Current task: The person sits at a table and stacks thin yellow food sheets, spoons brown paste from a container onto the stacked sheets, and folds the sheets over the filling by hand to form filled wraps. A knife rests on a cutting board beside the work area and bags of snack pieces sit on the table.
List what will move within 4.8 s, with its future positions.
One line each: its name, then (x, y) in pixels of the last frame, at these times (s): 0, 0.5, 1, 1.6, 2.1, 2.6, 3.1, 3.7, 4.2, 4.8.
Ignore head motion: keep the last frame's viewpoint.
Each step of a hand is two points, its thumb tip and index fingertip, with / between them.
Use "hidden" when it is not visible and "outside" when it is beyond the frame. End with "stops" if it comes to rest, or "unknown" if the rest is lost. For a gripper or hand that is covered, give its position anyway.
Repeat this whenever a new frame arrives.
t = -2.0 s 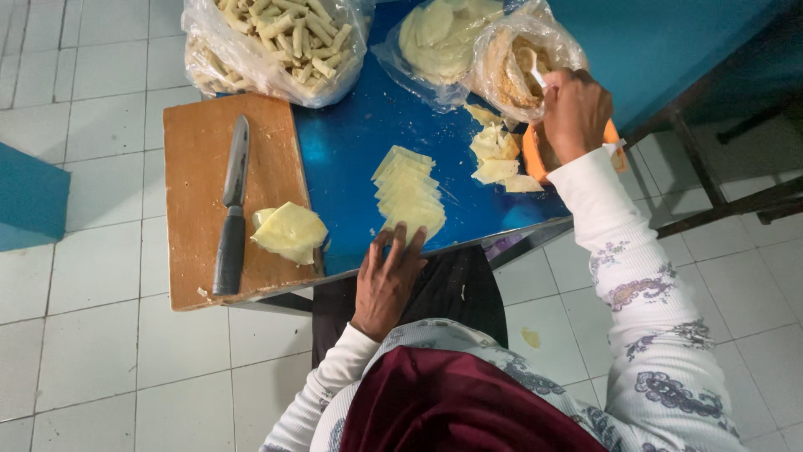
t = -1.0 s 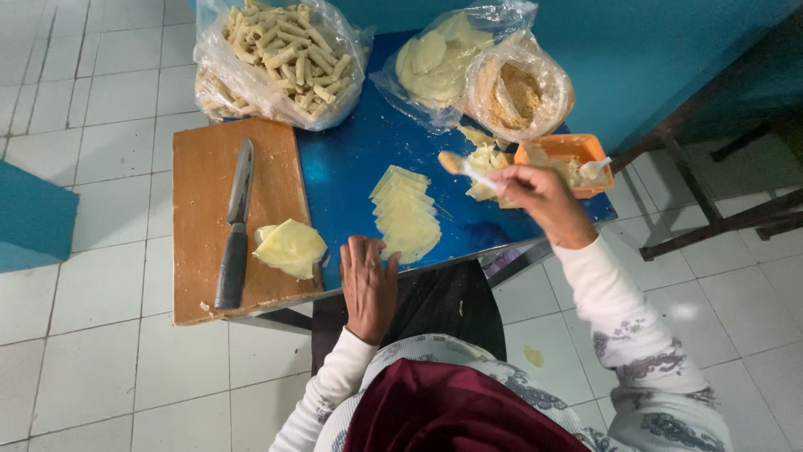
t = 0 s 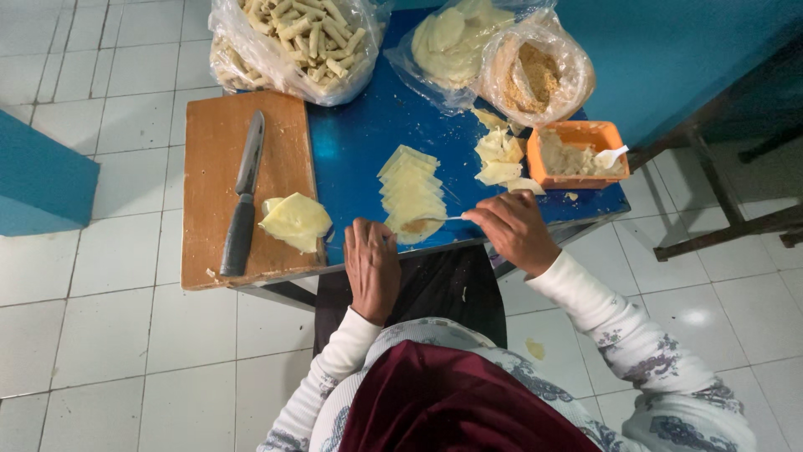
white plastic spoon: (439, 220) (549, 75) (541, 89) stops
thin yellow wrapper sheet: (414, 218) (414, 218) (415, 219) (415, 222) (417, 224) (414, 225) (416, 222) (414, 221) (417, 210) (409, 191)
left hand: (393, 238)/(386, 234) (391, 235)/(388, 239) (394, 237)/(389, 220) (407, 232)/(400, 218) (417, 240)/(413, 222) (407, 225)/(411, 219) (407, 223)/(409, 220) (407, 224)/(406, 215) (406, 238)/(399, 218) (423, 258)/(417, 225)
right hand: (479, 218)/(466, 212) (564, 90)/(559, 81) (444, 223)/(446, 213) (436, 229)/(431, 213) (430, 220)/(429, 215) (425, 227)/(419, 217) (422, 225)/(421, 216) (419, 222)/(416, 211) (434, 222)/(408, 201) (410, 204)/(387, 171)

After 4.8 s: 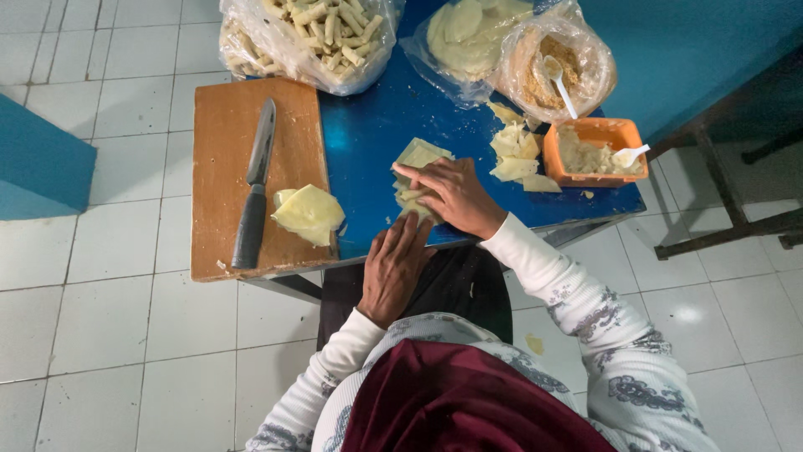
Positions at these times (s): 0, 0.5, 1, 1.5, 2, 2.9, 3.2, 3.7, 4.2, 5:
white plastic spoon: (558, 84) (558, 84) (558, 84) (558, 84) (558, 84) (558, 79) (585, 78) (572, 91) (569, 93) (446, 204)
thin yellow wrapper sheet: (420, 185) (419, 173) (421, 206) (420, 210) hidden hidden hidden hidden hidden hidden
left hand: (431, 253)/(426, 219) (420, 231)/(409, 206) (400, 204)/(403, 205) (389, 220)/(390, 211) (411, 219)/(393, 205) (406, 219)/(402, 220) (404, 221)/(401, 215) (403, 223)/(397, 212) (402, 223)/(396, 209) (407, 223)/(395, 204)
right hand: (419, 198)/(397, 164) (424, 180)/(414, 165) (427, 216)/(420, 199) (430, 207)/(422, 199) outside (572, 102)/(577, 96) (605, 97)/(606, 96) (591, 105)/(591, 100) (594, 113)/(592, 106) (476, 205)/(474, 199)

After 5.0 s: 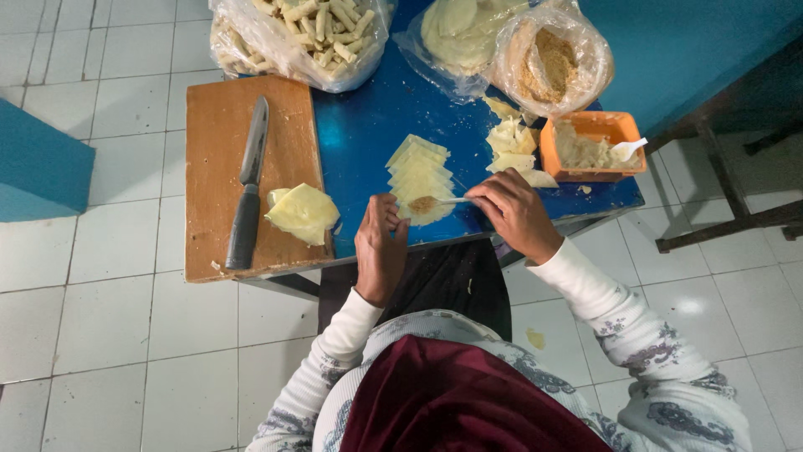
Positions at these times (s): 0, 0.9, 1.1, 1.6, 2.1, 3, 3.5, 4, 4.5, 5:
white plastic spoon: (443, 201) (574, 69) (545, 73) (550, 77) stops
thin yellow wrapper sheet: (423, 201) (423, 201) (423, 201) (426, 201) (426, 202) (424, 202) (421, 205) (422, 200) (420, 197) (426, 172)
left hand: (404, 221)/(392, 201) (419, 221)/(406, 196) (422, 226)/(408, 197) (423, 226)/(410, 198) (424, 226)/(412, 198) (419, 210)/(418, 206) (417, 210)/(415, 200) (416, 202)/(416, 195) (406, 190)/(409, 190) (413, 220)/(410, 196)
right hand: (473, 201)/(472, 195) (594, 88)/(595, 81) (545, 104)/(542, 90) (453, 206)/(452, 193) (452, 204)/(449, 193) (435, 196)/(433, 192) (431, 207)/(429, 197) (428, 202)/(428, 190) (432, 199)/(425, 187) (436, 186)/(413, 162)

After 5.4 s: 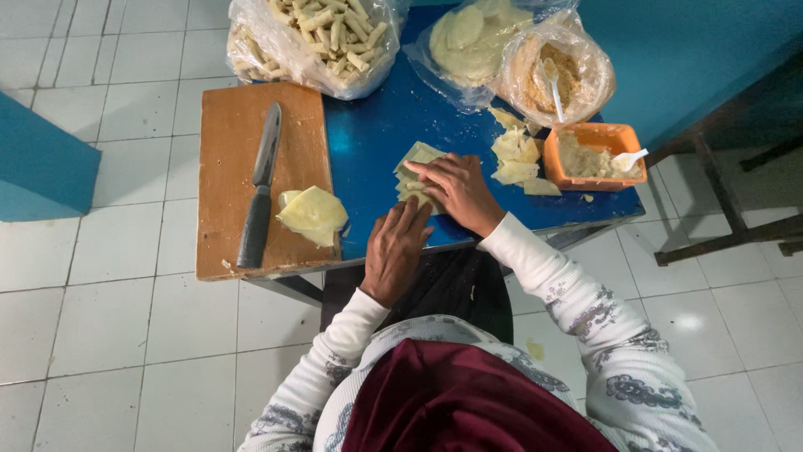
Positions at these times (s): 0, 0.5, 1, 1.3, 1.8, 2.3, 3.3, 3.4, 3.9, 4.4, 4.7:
white plastic spoon: (555, 88) (555, 88) (555, 88) (553, 88) (574, 85) (575, 100) (449, 199) (449, 200) (497, 145) (559, 94) (559, 94)
thin yellow wrapper sheet: (424, 177) (394, 49) hidden hidden hidden hidden hidden hidden hidden hidden hidden
left hand: (429, 234)/(428, 203) (437, 234)/(434, 203) (439, 235)/(435, 205) (437, 235)/(433, 205) (437, 236)/(432, 205) (435, 236)/(431, 205) (404, 208)/(394, 195) (405, 207)/(396, 196) (406, 206)/(399, 195) (404, 202)/(402, 199) (409, 201)/(409, 202)
right hand: (424, 192)/(407, 160) (412, 40)/(400, 21) (566, 54)/(559, 51) (551, 107)/(563, 101) (588, 101)/(593, 94) (593, 114)/(592, 108) (477, 209)/(472, 199) (480, 213)/(471, 201) (532, 169)/(526, 157) (515, 139)/(514, 129) (455, 207)/(462, 197)

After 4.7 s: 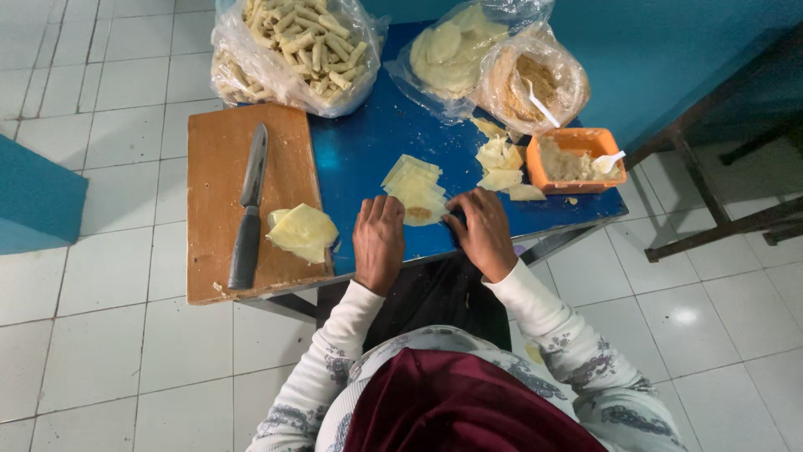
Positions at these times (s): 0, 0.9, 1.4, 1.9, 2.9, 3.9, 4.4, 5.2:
thin yellow wrapper sheet: (419, 206) (419, 212) (420, 207) (418, 211) (418, 205) (417, 184) (420, 169) hidden
left hand: (399, 213)/(398, 214) (420, 229)/(413, 205) (414, 204)/(413, 202) (416, 216)/(414, 205) (411, 211)/(414, 197) (422, 234)/(418, 210) (430, 236)/(428, 210) (429, 237)/(430, 211)
right hand: (445, 216)/(451, 206) (435, 222)/(430, 213) (429, 199)/(433, 195) (425, 213)/(425, 203) (423, 202)/(424, 195) (441, 184)/(412, 163) (422, 169)/(413, 148) (554, 98)/(556, 94)

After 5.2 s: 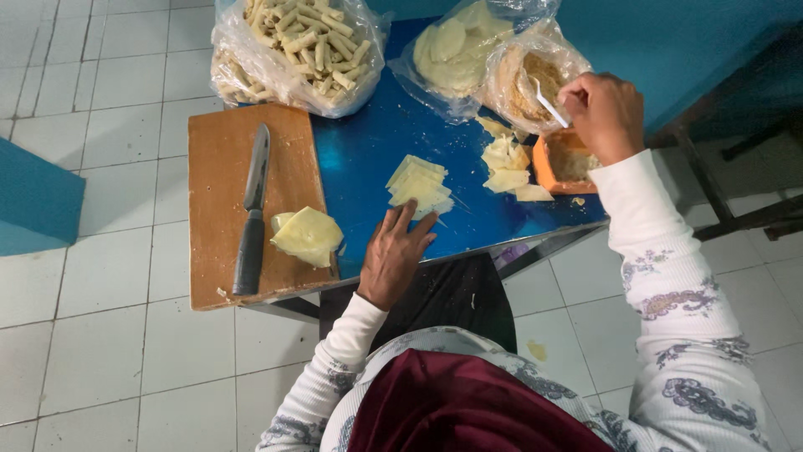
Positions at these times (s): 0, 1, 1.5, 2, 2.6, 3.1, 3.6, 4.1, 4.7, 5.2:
white plastic spoon: (546, 103) (551, 89) (480, 153) (436, 199) (480, 171) hidden hidden hidden hidden hidden
left hand: (433, 237)/(434, 212) (430, 236)/(431, 212) (400, 217)/(392, 203) (394, 211)/(389, 209) (396, 208)/(393, 203) (402, 212)/(397, 199) (404, 210)/(399, 196) (409, 205)/(408, 186) (419, 214)/(416, 201) (413, 201)/(413, 199)
right hand: (559, 95)/(561, 91) (564, 95)/(562, 87) (512, 167)/(503, 161) (461, 203)/(458, 198) (512, 181)/(510, 174) (506, 127)/(502, 126) (448, 201)/(452, 195) (442, 208)/(435, 188) (432, 193)/(433, 190) (428, 204)/(425, 195)

